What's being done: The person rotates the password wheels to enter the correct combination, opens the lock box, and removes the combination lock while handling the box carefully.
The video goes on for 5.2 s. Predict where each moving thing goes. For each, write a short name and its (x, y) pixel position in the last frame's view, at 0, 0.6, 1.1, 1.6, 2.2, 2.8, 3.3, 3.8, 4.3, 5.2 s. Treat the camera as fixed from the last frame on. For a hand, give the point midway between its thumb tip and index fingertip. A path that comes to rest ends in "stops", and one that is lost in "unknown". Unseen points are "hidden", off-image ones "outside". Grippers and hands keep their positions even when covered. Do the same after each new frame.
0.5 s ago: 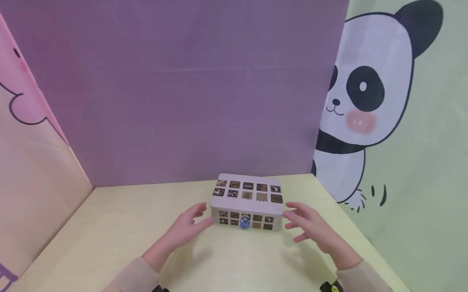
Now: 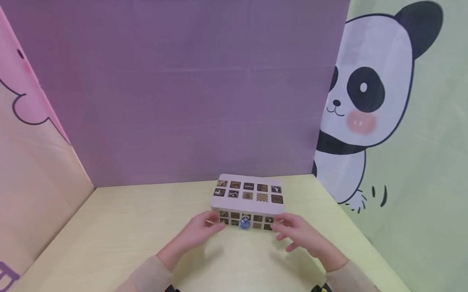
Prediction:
left hand: (223, 220) (230, 226) (234, 227) (239, 227) (241, 229) stops
right hand: (274, 222) (263, 228) (256, 229) (250, 230) (248, 233) (247, 234) (249, 233) (249, 233) (249, 231) (248, 224)

